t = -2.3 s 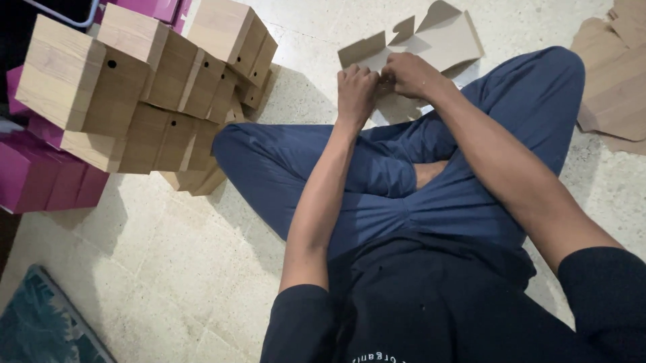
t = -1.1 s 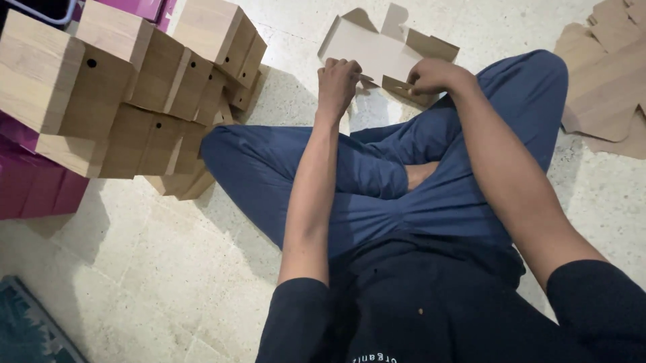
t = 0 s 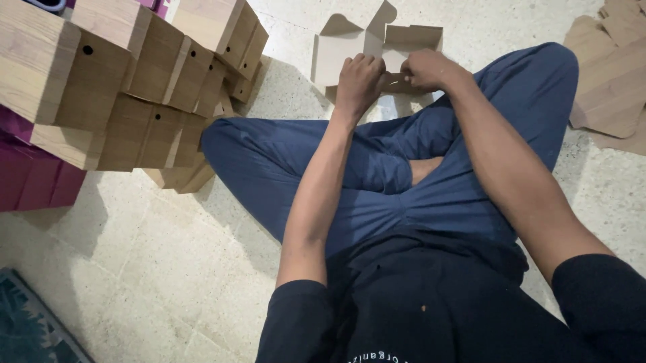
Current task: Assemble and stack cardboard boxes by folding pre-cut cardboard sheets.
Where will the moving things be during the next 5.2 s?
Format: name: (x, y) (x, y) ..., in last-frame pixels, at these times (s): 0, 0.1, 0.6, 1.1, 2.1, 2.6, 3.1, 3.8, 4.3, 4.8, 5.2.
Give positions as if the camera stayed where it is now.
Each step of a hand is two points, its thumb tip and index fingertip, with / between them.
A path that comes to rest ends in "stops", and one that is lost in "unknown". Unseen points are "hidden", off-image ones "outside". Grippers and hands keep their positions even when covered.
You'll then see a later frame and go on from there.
wood-patterned cardboard box: (382, 55) (382, 55) (377, 55) (367, 54) (376, 41) (369, 43) (374, 39) (377, 40) (385, 42) (386, 74) (383, 63)
left hand: (382, 72)/(377, 75) (382, 74)/(378, 75) (386, 82)/(384, 76) (376, 74)/(390, 57) (352, 86)/(357, 65) (355, 81)/(360, 76) (349, 74)/(354, 72) (351, 70)/(354, 70) (373, 81)/(371, 71) (364, 73)/(339, 43) (369, 63)/(352, 44)
right hand: (410, 78)/(410, 81) (412, 79)/(411, 84) (411, 81)/(401, 79) (398, 75)/(395, 61) (424, 55)/(410, 45) (397, 70)/(390, 67) (381, 62)/(387, 59) (382, 72)/(378, 64) (408, 54)/(408, 39) (404, 63)/(404, 51) (402, 13)/(392, 33)

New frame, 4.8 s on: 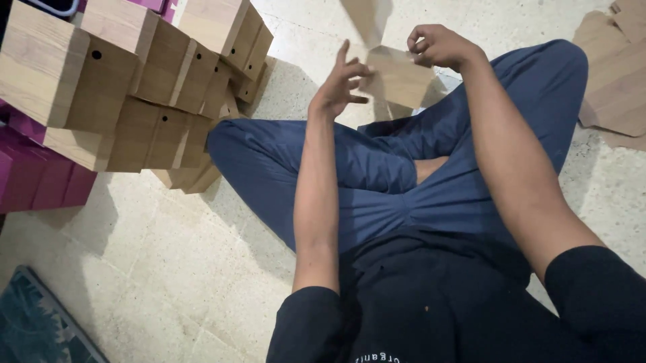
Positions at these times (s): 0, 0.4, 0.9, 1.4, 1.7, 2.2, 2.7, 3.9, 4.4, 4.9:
wood-patterned cardboard box: (394, 73) (391, 62) (400, 62) (383, 52) (385, 53) (386, 55) (380, 39) (376, 35) (382, 30) (390, 32)
left hand: (371, 72)/(346, 43) (377, 62)/(359, 43) (374, 52)/(360, 41) (389, 58)/(345, 34) (385, 64)/(348, 34) (380, 67)/(354, 40) (371, 51)/(360, 42) (323, 31)/(354, 27) (318, 39)/(311, 36) (376, 72)/(381, 22)
right hand: (412, 62)/(412, 49) (409, 11)/(400, 31) (396, 62)/(390, 55) (397, 69)/(383, 51) (398, 72)/(376, 51) (401, 8)/(403, 6) unknown

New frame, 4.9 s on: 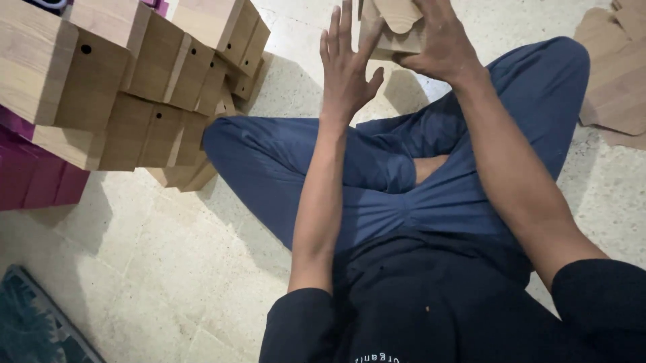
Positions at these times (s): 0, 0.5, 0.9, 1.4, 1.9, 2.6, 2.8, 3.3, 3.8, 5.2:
wood-patterned cardboard box: (392, 28) (386, 43) (385, 44) (389, 51) (394, 54) (389, 60) (384, 56) (384, 38) (380, 20) (365, 38)
left hand: (377, 69)/(382, 18) (373, 66)/(384, 38) (373, 55)/(390, 30) (374, 58)/(392, 30) (391, 59)/(399, 36) (380, 67)/(381, 35) (386, 75)/(367, 15) (398, 65)/(344, 1) (372, 52)/(337, 3) (325, 28)/(317, 8)
right hand: (394, 54)/outside (384, 67)/(390, 0) (381, 70)/outside (395, 28)/(392, 27) (396, 28)/(399, 24) (389, 54)/(382, 33) (386, 87)/(381, 32) (400, 59)/(396, 7) (391, 55)/outside (392, 63)/(388, 13)

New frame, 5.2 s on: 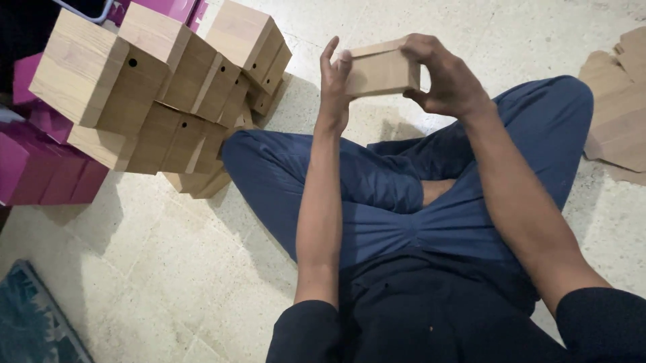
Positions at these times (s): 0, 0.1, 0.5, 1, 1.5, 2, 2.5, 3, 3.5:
wood-patterned cardboard box: (382, 69) (378, 70) (385, 50) (383, 57) (391, 57) (381, 56) (246, 30) (218, 21) (214, 23)
left hand: (346, 57)/(337, 39) (352, 60)/(354, 40) (378, 71)/(355, 38) (365, 89)/(348, 49) (373, 98)/(362, 71) (380, 93)/(363, 78) (294, 55)/(234, 41) (276, 56)/(220, 58) (349, 56)/(326, 21)
right hand: (405, 91)/(404, 48) (405, 79)/(398, 50) (395, 63)/(421, 26) (416, 72)/(405, 56) (412, 77)/(419, 61) (409, 68)/(415, 59) outside (250, 1)/outside (351, 12)/(352, 10)

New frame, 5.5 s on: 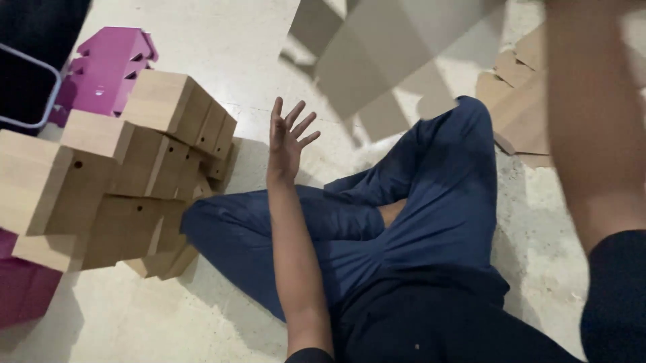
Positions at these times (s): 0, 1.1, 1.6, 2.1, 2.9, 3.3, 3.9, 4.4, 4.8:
flat pre-cut cardboard sheet: (389, 55) (316, 121) (308, 130) (315, 117) (318, 117) (317, 115) (316, 118) (317, 116) (317, 122)
left hand: (274, 116)/(279, 99) (324, 155)/(328, 160) (304, 157)/(305, 150) (308, 145)/(309, 135) (331, 179)/(333, 158) (325, 174)/(327, 160) (297, 171)/(302, 164) (346, 160)/(341, 150) (347, 161)/(348, 143)
right hand: outside (351, 158)/(340, 149) (346, 145)/(354, 127) (357, 128)/(364, 121) (348, 149)/(350, 138) (356, 149)/(353, 132) (364, 142)/(352, 137) (338, 116)/(361, 129) (377, 112)/(377, 100)

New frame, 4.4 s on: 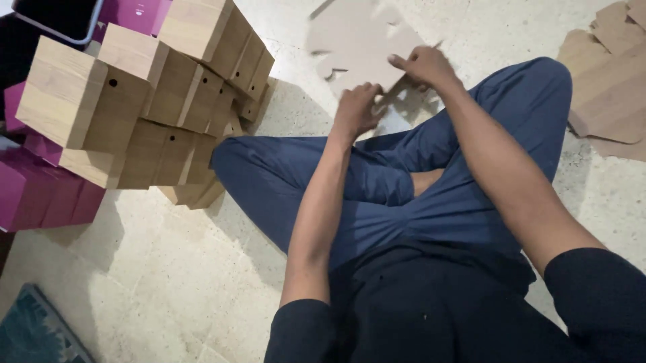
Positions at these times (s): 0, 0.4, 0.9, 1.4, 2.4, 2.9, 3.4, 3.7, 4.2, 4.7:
flat pre-cut cardboard sheet: (365, 48) (362, 58) (349, 79) (347, 76) (349, 76) (353, 76) (352, 78) (352, 80) (361, 76) (364, 71)
left hand: (386, 109)/(382, 97) (386, 111)/(391, 92) (394, 108)/(392, 88) (387, 106)/(392, 85) (399, 114)/(404, 84) (406, 117)/(403, 89) (400, 116)/(398, 90) (391, 95)/(383, 69) (350, 110)/(351, 89) (354, 110)/(345, 80)
right hand: (386, 56)/(409, 75) (430, 58)/(434, 43) (428, 107)/(402, 71) (415, 102)/(406, 73) (410, 73)/(431, 69) (414, 75)/(423, 78) (429, 83)/(431, 76) (428, 78)/(430, 79) (382, 127)/(359, 98) (378, 118)/(356, 101)

